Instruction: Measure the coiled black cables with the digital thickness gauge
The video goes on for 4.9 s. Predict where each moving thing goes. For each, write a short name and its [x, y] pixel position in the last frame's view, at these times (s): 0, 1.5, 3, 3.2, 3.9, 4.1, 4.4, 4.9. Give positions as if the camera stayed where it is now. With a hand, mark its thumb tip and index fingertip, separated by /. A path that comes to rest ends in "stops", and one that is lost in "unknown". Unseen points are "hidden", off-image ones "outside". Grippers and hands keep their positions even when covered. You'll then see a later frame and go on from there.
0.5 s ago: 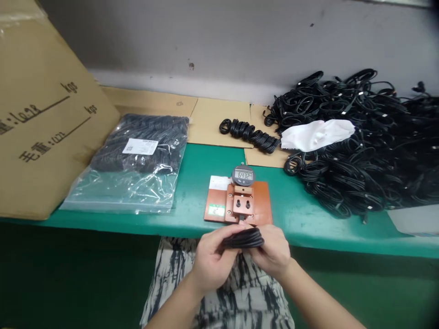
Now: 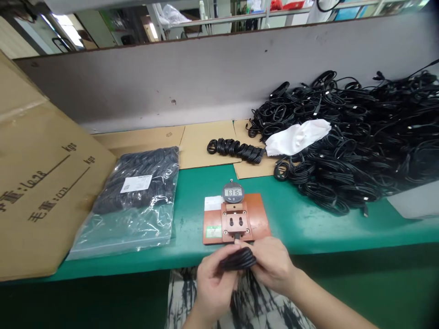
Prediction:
coiled black cable: [238, 260] [236, 258] [236, 256] [236, 256] [235, 250] [234, 249] [234, 249] [236, 252]
left hand: [235, 263]/[238, 250] [235, 258]/[236, 246] [235, 258]/[236, 246] [235, 258]/[236, 245] [239, 262]/[239, 242] [237, 262]/[240, 245] [240, 263]/[240, 244] [236, 256]/[236, 241]
right hand: [249, 255]/[237, 241] [250, 252]/[237, 239] [249, 252]/[236, 238] [248, 252]/[235, 240] [247, 254]/[238, 259] stops

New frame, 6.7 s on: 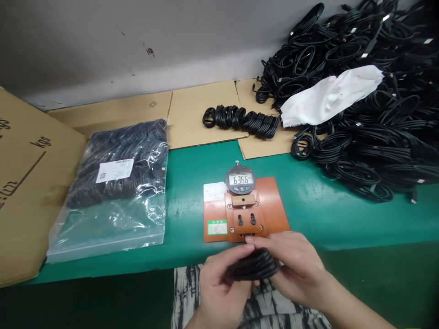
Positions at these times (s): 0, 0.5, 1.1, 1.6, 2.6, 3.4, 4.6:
coiled black cable: [252, 266] [252, 268] [251, 269] [253, 277] [251, 266] stops
left hand: [251, 269]/[252, 250] [250, 268]/[250, 251] [249, 269]/[248, 251] [254, 280]/[251, 257] [249, 269]/[251, 250] [255, 266]/[252, 250] [253, 273]/[255, 251]

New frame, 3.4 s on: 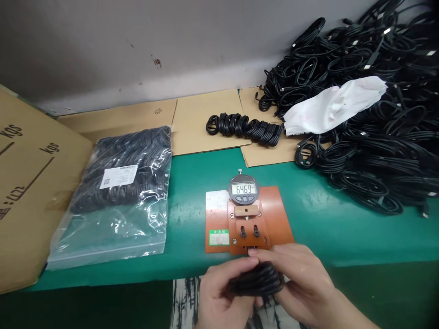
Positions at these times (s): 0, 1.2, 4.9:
coiled black cable: [257, 281] [258, 280] outside
left hand: [259, 282]/[256, 264] [257, 288]/[259, 265] outside/[206, 323]

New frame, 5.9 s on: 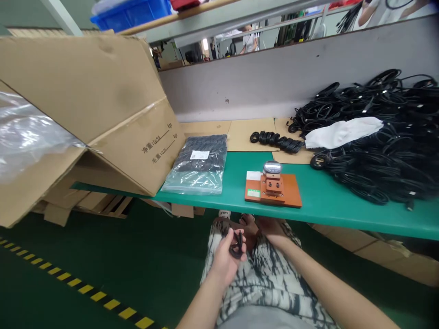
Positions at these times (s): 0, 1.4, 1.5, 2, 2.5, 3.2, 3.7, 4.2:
coiled black cable: [236, 244] [244, 247] [244, 247] [240, 245] [243, 250] [255, 248] stops
left hand: [232, 228]/[242, 232] [240, 230]/[248, 244] [239, 230]/[248, 242] [237, 231]/[243, 235] [241, 233]/[247, 244] [256, 247]/[257, 239] [260, 250]/[256, 242] [257, 245]/[253, 241]
right hand: [254, 219]/[255, 225] [243, 242]/[247, 249] [244, 241]/[248, 248] [243, 247]/[246, 238] [240, 268]/[240, 237] [262, 230]/[251, 237] [262, 230]/[249, 237] [259, 231]/[247, 236]

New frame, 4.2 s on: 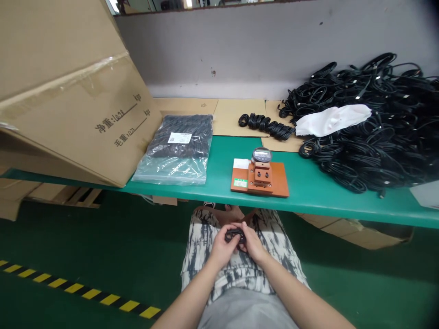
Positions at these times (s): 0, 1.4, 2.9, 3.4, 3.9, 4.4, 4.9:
coiled black cable: [235, 236] [224, 234] [233, 230] [236, 233] [235, 233] [239, 235] [239, 246]
left hand: [240, 234]/[236, 230] [221, 219]/[230, 227] [240, 232]/[234, 227] [239, 240]/[239, 224] [242, 237]/[239, 229] [240, 240]/[239, 223] [253, 268]/[240, 225]
right hand: [242, 221]/[230, 226] [234, 229]/[230, 227] [240, 229]/[237, 228] [240, 233]/[237, 233] [239, 228]/[243, 240] [252, 240]/[250, 241] [250, 251]/[244, 250]

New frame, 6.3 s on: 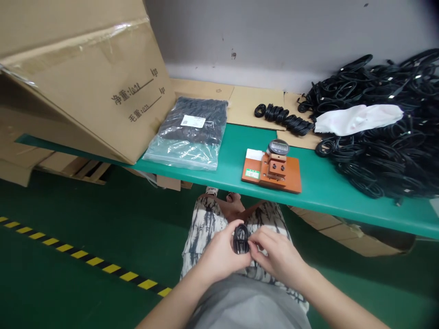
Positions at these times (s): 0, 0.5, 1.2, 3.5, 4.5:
coiled black cable: [241, 239] [245, 237] [244, 232] [222, 156] [232, 107]
left hand: [248, 253]/[245, 223] [256, 257]/[249, 221] [230, 219]/[246, 223] [236, 161]/[215, 139] [256, 106]/[251, 111]
right hand: [253, 243]/[250, 245] [254, 241]/[253, 243] [255, 240]/[252, 232] [302, 176]/[289, 170] [306, 119]/[299, 117]

